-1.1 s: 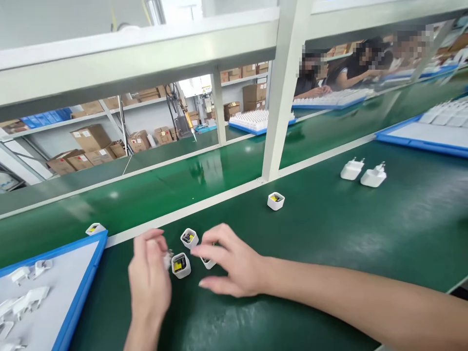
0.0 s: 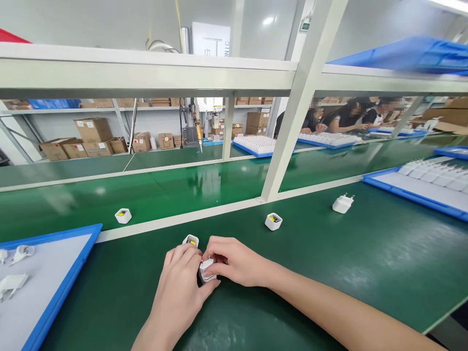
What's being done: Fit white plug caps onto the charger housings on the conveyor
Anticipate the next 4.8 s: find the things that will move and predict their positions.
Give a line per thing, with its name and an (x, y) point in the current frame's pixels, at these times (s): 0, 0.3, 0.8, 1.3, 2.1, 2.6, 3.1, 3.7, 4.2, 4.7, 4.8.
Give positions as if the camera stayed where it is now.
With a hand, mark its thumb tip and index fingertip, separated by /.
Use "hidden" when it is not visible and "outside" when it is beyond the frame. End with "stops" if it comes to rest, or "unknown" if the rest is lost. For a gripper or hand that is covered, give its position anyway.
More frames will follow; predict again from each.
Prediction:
white charger housing: (207, 273) (206, 273) (206, 274) (267, 262) (349, 219) hidden hidden hidden hidden hidden hidden
white plug cap: (208, 265) (207, 266) (206, 267) (270, 249) (349, 210) hidden hidden hidden hidden hidden hidden
white charger housing: hidden hidden hidden hidden hidden (213, 270) (204, 262) (193, 254) (183, 259) stops
white charger housing: (273, 221) (273, 221) (273, 221) (273, 221) (273, 221) (216, 208) (200, 190) (216, 215) (211, 250) (205, 254) (202, 257)
white charger housing: (123, 215) (123, 215) (123, 215) (123, 215) (123, 215) (123, 215) (159, 198) (142, 244) (171, 261) (188, 256) (189, 255)
left hand: (212, 274)/(208, 268) (213, 276)/(207, 271) (214, 275)/(207, 274) (211, 283)/(211, 270) (204, 274)/(214, 277) (212, 278)/(222, 269) (219, 261)/(215, 247) (205, 263)/(197, 248) (194, 258)/(194, 251) (190, 265)/(187, 255) (194, 265)/(189, 255)
right hand: (204, 271)/(206, 267) (207, 267)/(207, 269) (209, 271)/(214, 275) (273, 250)/(280, 251) (327, 221)/(332, 213) (213, 210)/(212, 203) (191, 195)/(193, 189) (200, 220)/(204, 210) (196, 265)/(196, 251) (199, 271)/(193, 249) (197, 273)/(190, 251)

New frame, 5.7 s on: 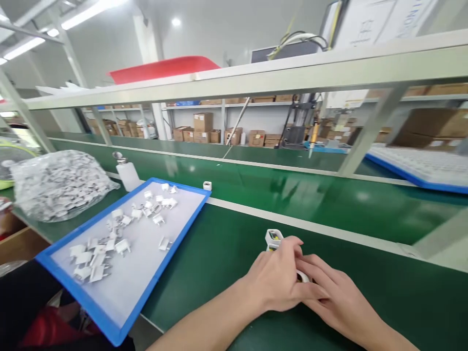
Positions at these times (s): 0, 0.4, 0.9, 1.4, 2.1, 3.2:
white charger housing: (302, 279) (277, 290) (282, 303) (273, 304) (271, 310) (269, 312)
white plug cap: hidden hidden (275, 280) (295, 303) (281, 288) (261, 297)
left hand: (337, 292)/(305, 244) (195, 226)/(189, 229) (266, 262)/(268, 266) (287, 314)/(282, 289) (281, 330)/(262, 313) (272, 314)/(257, 310)
right hand: (296, 287)/(285, 266) (281, 301)/(275, 284) (306, 317)/(292, 282) (296, 287)/(298, 298) (279, 283)/(283, 280) (268, 298)/(278, 314)

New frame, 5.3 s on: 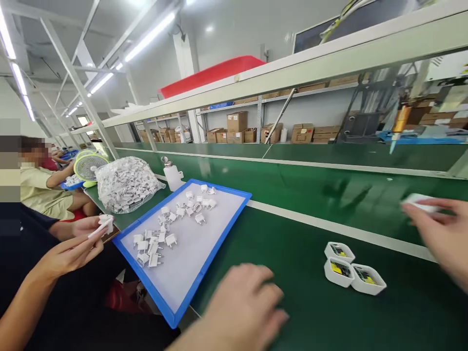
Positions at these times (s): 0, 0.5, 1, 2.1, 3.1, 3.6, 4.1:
white charger housing: (420, 204) (343, 332) (374, 346) (329, 342) (316, 311) (316, 296) (349, 313)
white plug cap: hidden hidden (232, 258) (363, 329) (339, 307) (348, 329) (346, 308)
left hand: (270, 300)/(271, 287) (184, 241)/(182, 242) (267, 268)/(259, 252) outside/(323, 316) (307, 324)/(306, 304) (316, 327)/(304, 290) (344, 322)/(344, 321)
right hand: (385, 203)/(391, 208) (340, 347)/(323, 333) (357, 347)/(356, 311) (333, 319)/(342, 309) (322, 309)/(332, 314) (332, 334)/(334, 331) (338, 315)/(337, 309)

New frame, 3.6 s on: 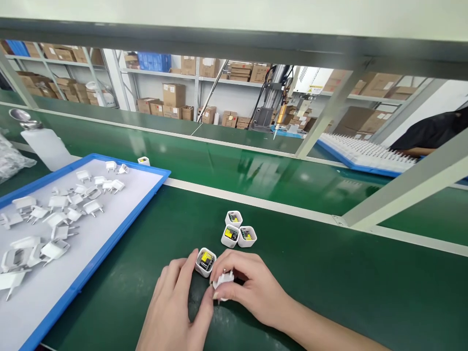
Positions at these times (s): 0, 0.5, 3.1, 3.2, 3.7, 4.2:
white charger housing: (205, 261) (225, 269) hidden hidden hidden hidden
white plug cap: (224, 282) (227, 262) hidden hidden hidden hidden
white charger housing: (143, 161) (143, 161) (143, 161) (143, 161) (229, 171) (204, 262)
left hand: (203, 286)/(201, 255) (226, 272)/(227, 269) (66, 237)/(63, 236) (70, 236)/(65, 235) (70, 227)/(62, 234) (55, 231)/(58, 224)
right hand: (209, 294)/(214, 287) (220, 271)/(221, 266) (249, 175)/(254, 170) (243, 174)/(248, 167) (222, 180)/(220, 170) (193, 262)/(193, 235)

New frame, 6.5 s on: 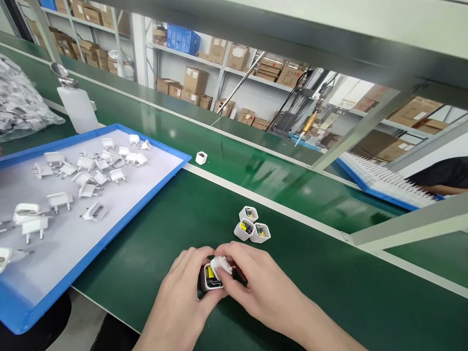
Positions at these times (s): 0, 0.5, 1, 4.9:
white charger housing: (201, 158) (201, 158) (201, 158) (210, 240)
left hand: (214, 278)/(216, 258) (216, 283)/(221, 265) (213, 280)/(220, 271) unknown
right hand: (222, 269)/(215, 263) (227, 268)/(223, 272) (228, 271)/(223, 279) (206, 243)/(220, 238)

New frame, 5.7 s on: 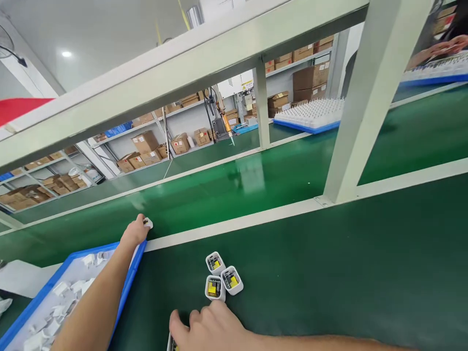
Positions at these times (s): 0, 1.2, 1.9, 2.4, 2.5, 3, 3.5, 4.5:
white charger housing: (173, 343) outside outside outside outside outside outside outside
white charger housing: (148, 224) (154, 322) stops
white plug cap: hidden hidden outside (180, 341) outside outside outside outside
left hand: (152, 224)/(147, 221) outside (156, 313)/(181, 330) outside/(168, 336) outside/(173, 349) outside outside outside
right hand: outside/(173, 314) outside outside (183, 347)/(177, 349) (178, 346)/outside outside outside outside

